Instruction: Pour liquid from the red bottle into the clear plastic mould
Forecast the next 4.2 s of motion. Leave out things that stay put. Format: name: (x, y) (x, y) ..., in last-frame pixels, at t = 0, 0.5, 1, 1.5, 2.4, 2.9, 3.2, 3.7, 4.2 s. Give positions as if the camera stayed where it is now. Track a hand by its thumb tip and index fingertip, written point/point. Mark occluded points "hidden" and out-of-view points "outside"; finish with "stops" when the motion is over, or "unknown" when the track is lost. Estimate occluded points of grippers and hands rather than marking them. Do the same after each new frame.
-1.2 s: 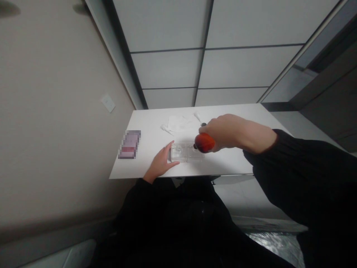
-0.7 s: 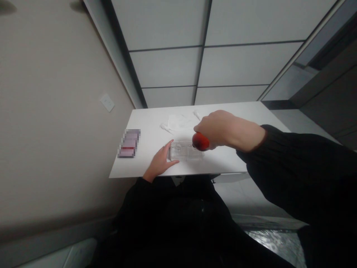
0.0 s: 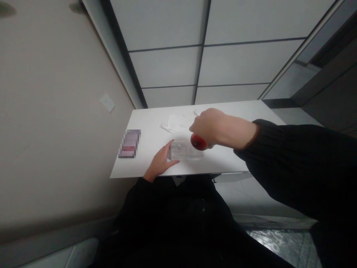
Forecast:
red bottle: (199, 141) (211, 140) (196, 125) (184, 129) (182, 126) (181, 127) (181, 126) (179, 127) (181, 126)
right hand: (193, 145)/(199, 138) (213, 148)/(204, 135) (199, 132)/(191, 118) (189, 130)/(175, 127) (189, 130)/(171, 139) (188, 132)/(170, 143) (189, 133)/(169, 145) (183, 136)/(167, 148) (185, 133)/(169, 143)

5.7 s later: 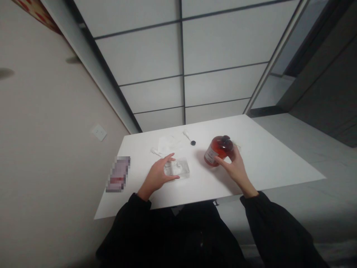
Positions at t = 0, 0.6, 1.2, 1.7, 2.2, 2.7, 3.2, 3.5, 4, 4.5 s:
red bottle: (218, 151) (199, 150) (193, 152) stops
translucent white pump lid: (156, 152) (156, 152) (153, 153) (139, 146) (152, 155) (161, 165) stops
left hand: (178, 177)/(175, 155) (178, 176)/(174, 154) (156, 151)/(153, 148) (142, 146)/(138, 142) (156, 157)/(153, 149) (165, 166)/(164, 161) (167, 171)/(155, 150) (165, 169)/(152, 148) stops
right hand: (213, 157)/(222, 143) (197, 156)/(202, 140) (209, 156)/(201, 144) (222, 144)/(206, 144) (226, 151)/(217, 149) (171, 180)/(164, 174) (171, 177)/(164, 173) (172, 177)/(164, 173) stops

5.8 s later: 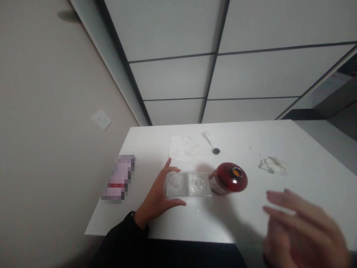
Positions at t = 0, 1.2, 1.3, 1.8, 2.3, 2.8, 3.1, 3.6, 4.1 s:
translucent white pump lid: (206, 136) (208, 163) (206, 166) (202, 171) (198, 176) (194, 180) (193, 179) (192, 179) hidden
left hand: (186, 204)/(173, 163) (195, 203)/(192, 160) (195, 203)/(191, 160) (195, 202)/(181, 153) (195, 201)/(181, 152) (193, 199)/(178, 152) (192, 199)/(177, 151) (190, 196)/(176, 149) (190, 194)/(177, 150)

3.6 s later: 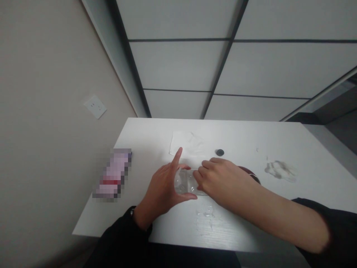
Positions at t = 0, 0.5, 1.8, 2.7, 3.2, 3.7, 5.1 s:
red bottle: (249, 176) (249, 176) (249, 176) (229, 163) (226, 165) stops
clear plastic mould: (188, 182) (189, 182) (195, 169) (200, 164) (200, 165) (203, 166) (201, 179)
translucent white pump lid: (195, 180) hidden (199, 166) stops
black bottle cap: (220, 153) (220, 153) (276, 176) (237, 156) (236, 159) (232, 156) (232, 156)
crumpled white tissue: (281, 170) (281, 170) (281, 170) (281, 170) (281, 170) (281, 170) (203, 214)
left hand: (191, 198)/(181, 147) (191, 196)/(182, 148) (184, 180)/(171, 141) (192, 177)/(181, 139) (192, 178)/(181, 139) (191, 176)/(182, 142) (193, 177)/(180, 138)
right hand: (205, 180)/(202, 183) (201, 181)/(199, 183) (273, 184)/(276, 172) (238, 162)/(230, 149) (238, 162)/(225, 157) (262, 154)/(242, 144) (204, 234)/(195, 214)

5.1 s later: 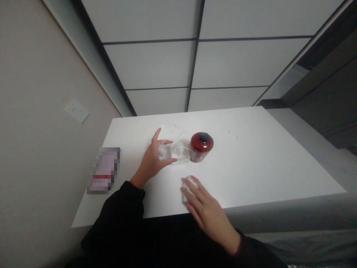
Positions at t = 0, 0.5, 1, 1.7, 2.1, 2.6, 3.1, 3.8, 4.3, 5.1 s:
red bottle: (200, 147) (200, 147) (200, 147) (200, 147) (205, 136) (191, 119) (183, 116) (181, 119) (174, 121) (165, 125)
black bottle cap: (204, 138) (204, 138) (204, 138) (204, 138) (201, 124) (179, 108) (168, 104) (166, 108) (158, 111) (146, 115)
crumpled white tissue: (188, 189) (241, 173) (178, 188) (214, 162) (215, 168) (205, 143) (197, 148) (208, 137) (210, 135) (207, 176)
left hand: (176, 160)/(160, 128) (176, 161)/(161, 129) (176, 161)/(160, 129) (185, 160)/(172, 126) (208, 126)/(207, 124) (187, 109)/(185, 103) (177, 105)/(175, 99) (177, 110)/(174, 103) (168, 113)/(167, 108) (156, 116)/(154, 111)
right hand: (189, 203)/(180, 189) (235, 184)/(232, 169) (180, 204)/(172, 190) (214, 168)/(205, 160) (218, 177)/(206, 171) (208, 148)/(198, 147) (200, 153)/(193, 155) (211, 142)/(202, 141) (213, 141)/(204, 140) (216, 186)/(204, 181)

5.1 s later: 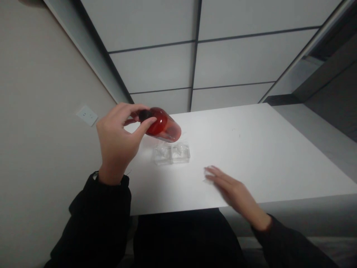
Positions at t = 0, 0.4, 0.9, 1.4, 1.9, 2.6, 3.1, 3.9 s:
red bottle: (163, 125) (162, 129) (189, 125) (203, 143) (200, 144) (202, 146) stops
black bottle cap: (144, 116) (144, 120) (174, 116) (201, 133) stops
crumpled white tissue: (209, 174) (196, 172) (229, 169) (260, 145) (263, 146) stops
left hand: (154, 117)/(152, 112) (155, 121)/(153, 115) (184, 118)/(182, 112) (205, 137)/(202, 133) (177, 139)/(172, 124) (172, 164)/(167, 145) (162, 160)/(166, 138) (163, 137)/(163, 131)
right hand: (218, 184)/(205, 178) (201, 183)/(190, 176) (235, 179)/(225, 171) (261, 149)/(253, 143) (199, 153)/(206, 124) (197, 158)/(198, 133) unknown

